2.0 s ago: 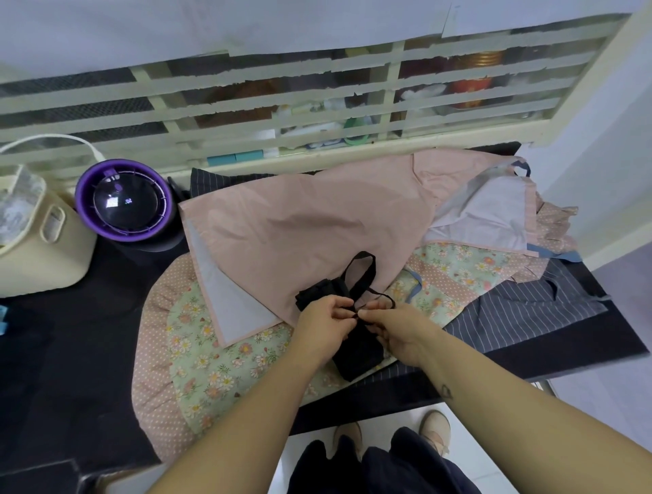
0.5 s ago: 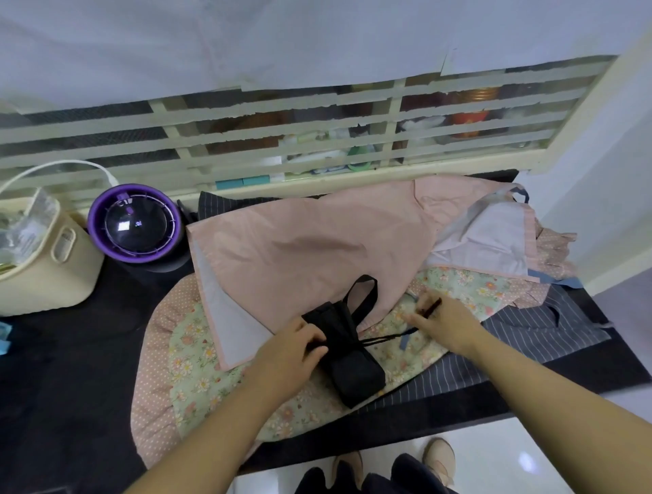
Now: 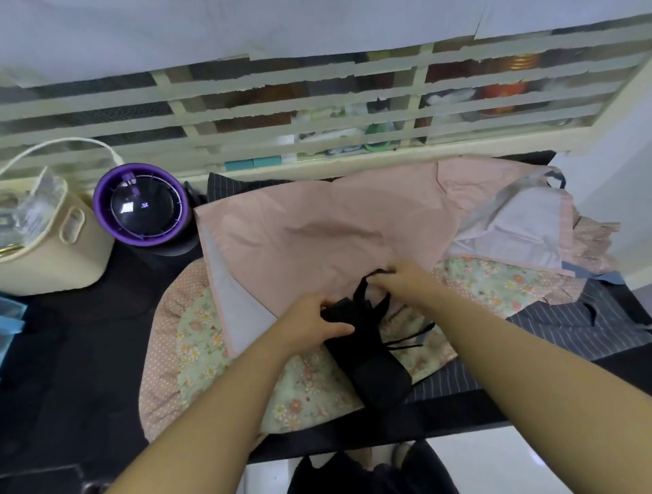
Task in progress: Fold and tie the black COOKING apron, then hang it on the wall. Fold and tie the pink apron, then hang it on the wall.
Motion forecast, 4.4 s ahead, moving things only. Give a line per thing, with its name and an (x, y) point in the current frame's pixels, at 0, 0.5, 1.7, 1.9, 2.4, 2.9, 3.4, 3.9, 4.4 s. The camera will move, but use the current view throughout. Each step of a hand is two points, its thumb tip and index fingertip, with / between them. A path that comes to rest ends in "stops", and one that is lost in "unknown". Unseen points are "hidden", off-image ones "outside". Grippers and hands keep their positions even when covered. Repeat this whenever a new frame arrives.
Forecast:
black apron bundle: (367, 351) (408, 226) hidden hidden hidden hidden hidden hidden hidden
left hand: (351, 325)/(339, 310) (333, 219)/(354, 210) unknown
right hand: (367, 278)/(380, 286) outside unknown

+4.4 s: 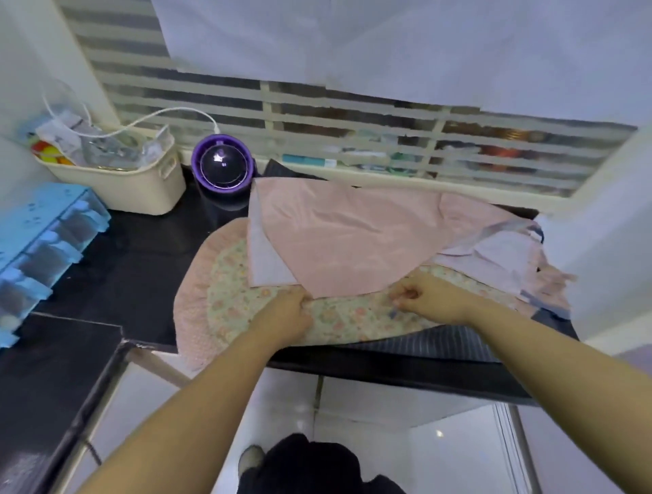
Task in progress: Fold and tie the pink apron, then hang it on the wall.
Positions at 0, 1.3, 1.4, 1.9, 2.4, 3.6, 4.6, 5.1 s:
pink apron with blue straps: (362, 234) (405, 226) (413, 229) (506, 227) outside (503, 135) (473, 245) (454, 328)
left hand: (307, 313)/(317, 298) (416, 123)/(430, 134) (444, 126)/(467, 134) (512, 33)/outside outside outside (388, 195)/(385, 210) (392, 284)/(388, 274)
right hand: (394, 305)/(390, 304) (492, 175)/(490, 180) (533, 134)/(501, 159) outside/(641, 11) unknown

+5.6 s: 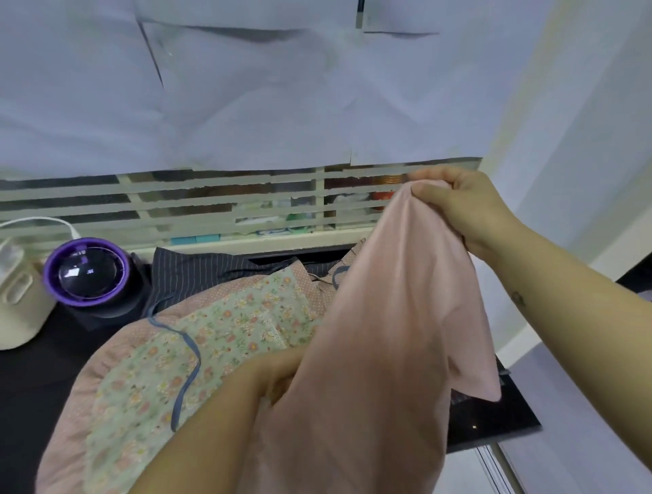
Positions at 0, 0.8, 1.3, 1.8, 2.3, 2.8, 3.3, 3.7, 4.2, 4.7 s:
pink apron with blue straps: (382, 362) (263, 275) (327, 224) (328, 187) (333, 172) (323, 177) (316, 175) (288, 183) (292, 178) (293, 121)
left hand: (324, 362)/(337, 372) (12, 48)/outside (47, 103)/(46, 65) outside outside outside outside outside outside/(16, 22) outside
right hand: (414, 186)/(407, 176) (415, 137)/(415, 107) outside outside/(507, 6) outside/(548, 26) (506, 62)/(491, 65) outside (540, 4)/(518, 20) (476, 47)/(500, 47) outside

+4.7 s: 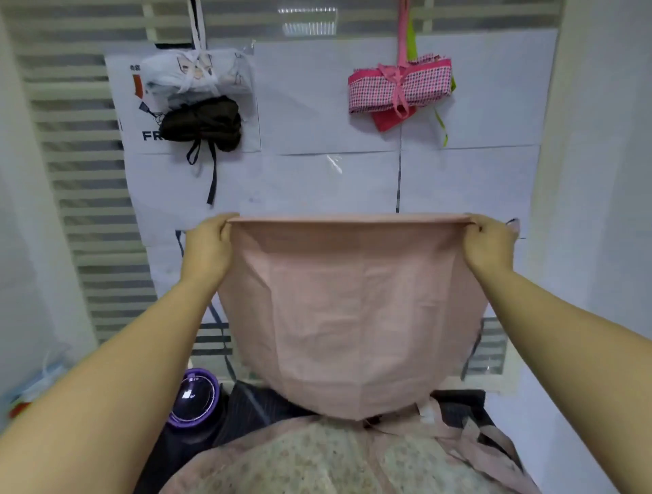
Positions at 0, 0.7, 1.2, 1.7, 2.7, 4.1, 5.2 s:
pink apron with blue straps: (354, 311) outside outside outside (344, 483) outside outside
left hand: (222, 223)/(233, 216) outside outside outside/(291, 485) (287, 370)/(290, 377) outside outside
right hand: (472, 222)/(455, 230) outside outside (386, 479)/(384, 475) (389, 371)/(389, 361) outside outside

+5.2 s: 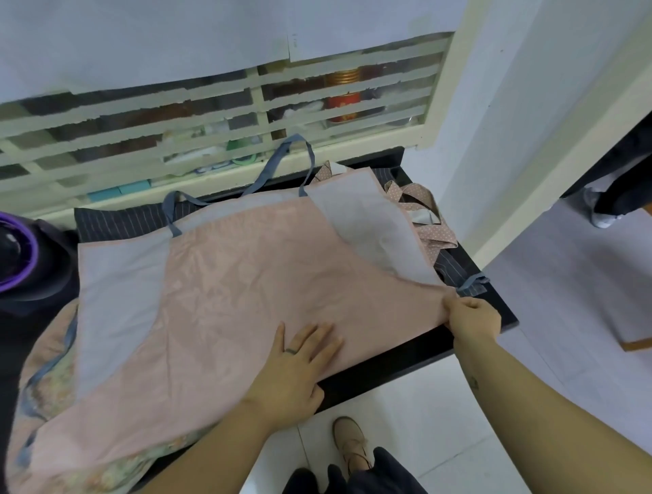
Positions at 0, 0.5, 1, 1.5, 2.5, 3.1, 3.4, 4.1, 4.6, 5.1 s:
pink apron with blue straps: (255, 300) (258, 306) (273, 299) (259, 310) (269, 334) (261, 315) (266, 322) (261, 327) (242, 317) (250, 335)
left hand: (314, 392)/(334, 344) (319, 389)/(337, 349) (161, 439)/(190, 393) (64, 457)/(92, 433) (186, 341)/(183, 309) (229, 300)/(214, 268) (224, 297)/(216, 268) outside/(229, 416) (175, 419)/(188, 420) (143, 343)/(154, 342)
right hand: (448, 299)/(447, 303) (363, 338)/(350, 302) (267, 414)/(245, 384) (258, 414)/(253, 394) (283, 220)/(283, 213) (253, 139)/(234, 133) (277, 184)/(272, 177) (307, 456)/(278, 395) (300, 374)/(284, 368) (295, 291)/(304, 291)

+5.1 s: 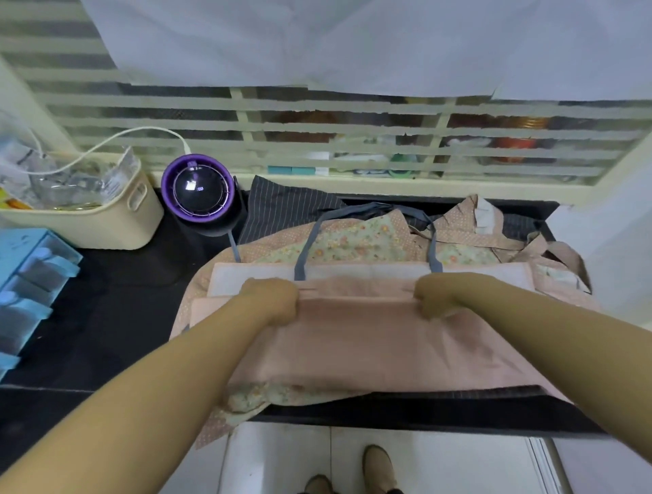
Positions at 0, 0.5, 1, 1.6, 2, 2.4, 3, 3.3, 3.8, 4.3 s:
pink apron with blue straps: (372, 331) (361, 308) (357, 300) (354, 304) (360, 333) (354, 333) (356, 321) (355, 323) (367, 318) (373, 322)
left hand: (287, 302)/(290, 304) (293, 262)/(286, 265) (285, 253)/(292, 240) (253, 338)/(275, 305) (260, 366)/(286, 348) (248, 302)/(245, 291) (283, 296)/(286, 284) (317, 321)/(313, 290) (237, 320)/(225, 301) (381, 318)/(384, 305)
right hand: (425, 307)/(431, 311) (405, 259)/(412, 265) (401, 254)/(406, 259) (346, 262)/(350, 252) (363, 290)/(362, 289) (353, 283)/(357, 286) (353, 270)/(357, 274) (357, 273)/(354, 264) (335, 341)/(338, 316) (442, 307)/(435, 294)

